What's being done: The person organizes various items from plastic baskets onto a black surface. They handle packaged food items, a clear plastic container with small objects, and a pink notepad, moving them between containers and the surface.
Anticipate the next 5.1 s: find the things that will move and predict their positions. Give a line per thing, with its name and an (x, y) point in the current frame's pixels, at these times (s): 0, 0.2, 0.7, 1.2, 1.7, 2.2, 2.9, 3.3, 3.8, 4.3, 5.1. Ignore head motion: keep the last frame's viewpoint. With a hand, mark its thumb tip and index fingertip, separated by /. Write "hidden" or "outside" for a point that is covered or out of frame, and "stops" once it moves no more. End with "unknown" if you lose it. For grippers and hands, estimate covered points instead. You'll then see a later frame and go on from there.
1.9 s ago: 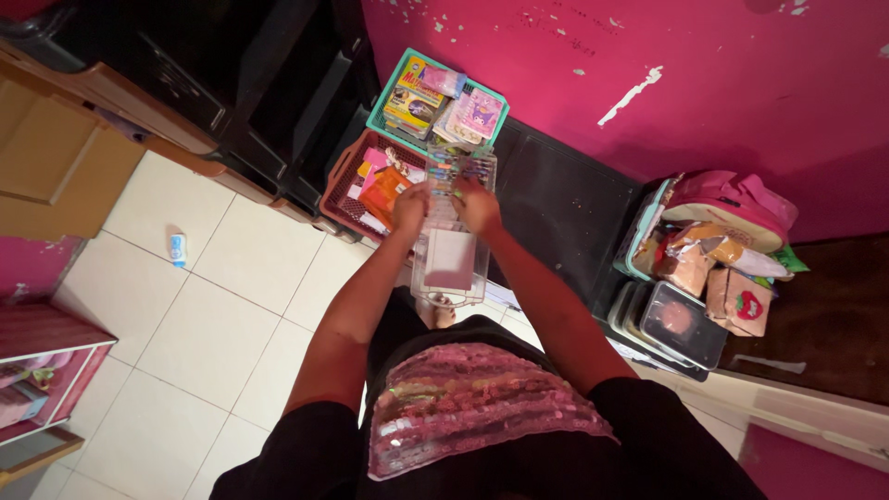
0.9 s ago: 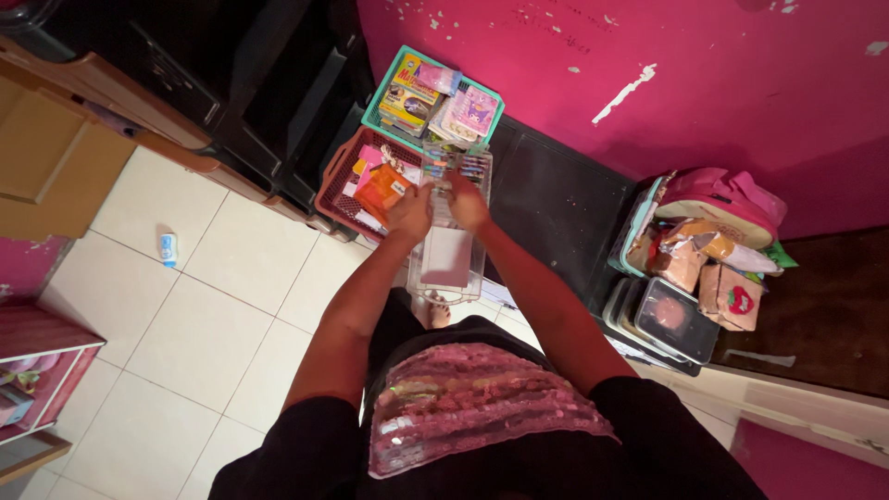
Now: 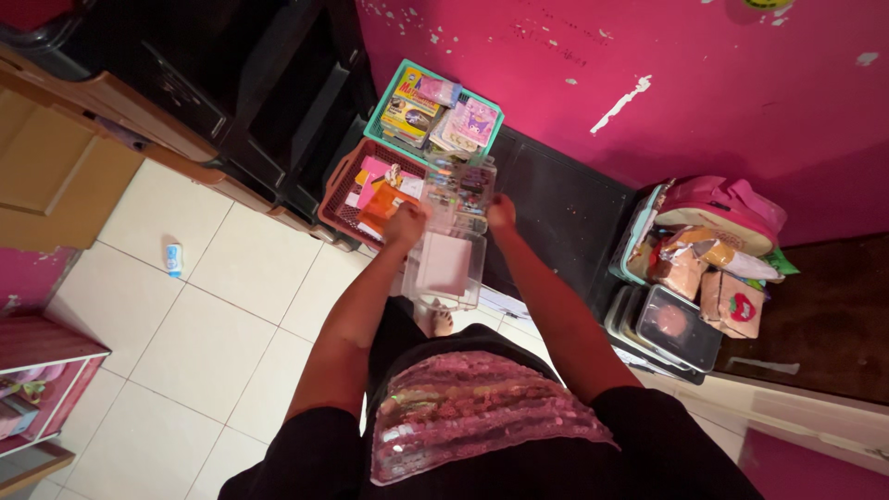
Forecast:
clear plastic case with cartoon lid: (453, 222) (455, 214) (457, 192) (452, 196) (451, 198) (431, 198) (392, 203) (385, 195) stops
small pink packet: (439, 90) (439, 90) (439, 90) (439, 90) (439, 90) (439, 90) (439, 90) (439, 90) (436, 79) (560, 171) (679, 248)
left hand: (423, 213)/(414, 211) (411, 198)/(415, 196) (434, 193)/(426, 188) (431, 178)/(430, 177) (429, 175)/(430, 179) (409, 177)/(409, 177) (361, 183)/(354, 164) (360, 165)/(350, 147) (397, 112)/(387, 91) (560, 165)/(563, 164) (705, 266)/(711, 247)
right hand: (488, 197)/(489, 191) (489, 199)/(492, 194) (493, 194)/(486, 196) (486, 198)/(485, 185) (483, 173)/(485, 160) (460, 174)/(469, 165) (427, 189)/(425, 175) (434, 114)/(434, 109) (433, 114)/(440, 90) (578, 186)/(587, 178) (698, 324)/(706, 320)

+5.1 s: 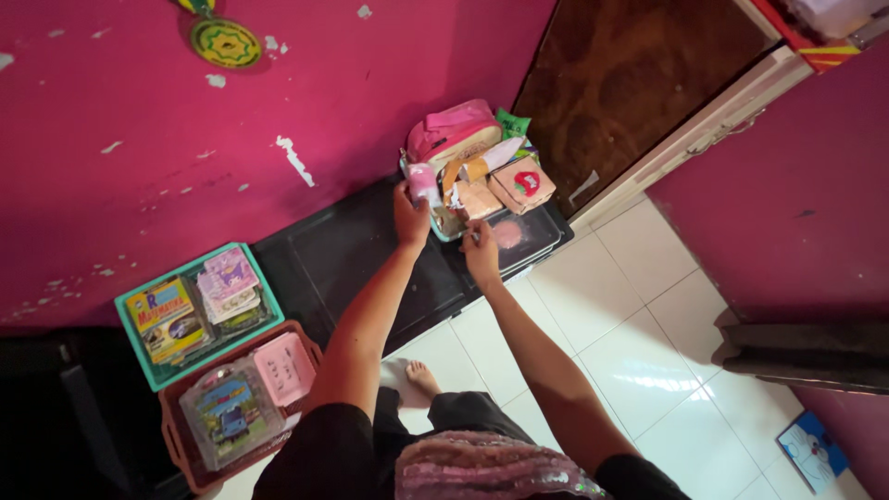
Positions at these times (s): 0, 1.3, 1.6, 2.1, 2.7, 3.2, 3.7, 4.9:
pink notepad: (229, 272) (229, 272) (229, 272) (220, 275) (215, 274) (235, 313) (212, 293) (185, 315)
left hand: (423, 198)/(410, 183) (405, 187)/(396, 175) (295, 222)/(326, 200) (132, 399)/(142, 380) (146, 355)/(164, 345) (161, 378)/(173, 363) (139, 386)/(111, 382) (51, 472)/(75, 444)
right hand: (467, 234)/(467, 225) (431, 209)/(429, 207) (309, 245)/(298, 224) (190, 341)/(152, 307) (158, 328)/(134, 302) (173, 360)/(173, 346) (163, 342)/(156, 335) (128, 364)/(117, 377)

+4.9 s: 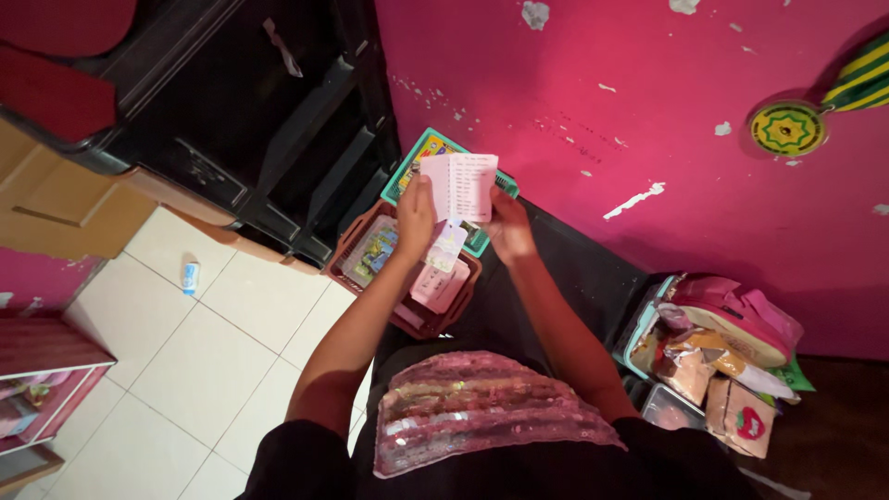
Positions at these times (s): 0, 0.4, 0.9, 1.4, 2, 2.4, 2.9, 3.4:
left hand: (424, 179)/(437, 182) (432, 176)/(438, 179) (459, 191)/(437, 163) (428, 182)/(447, 178) (419, 177)/(444, 171) (428, 179)/(448, 169) stops
right hand: (498, 189)/(479, 184) (493, 190)/(474, 186) (482, 187)/(473, 190) (491, 180)/(487, 178) (463, 193)/(465, 188) (472, 194)/(469, 199) (459, 201)/(466, 189) (457, 209)/(482, 177)

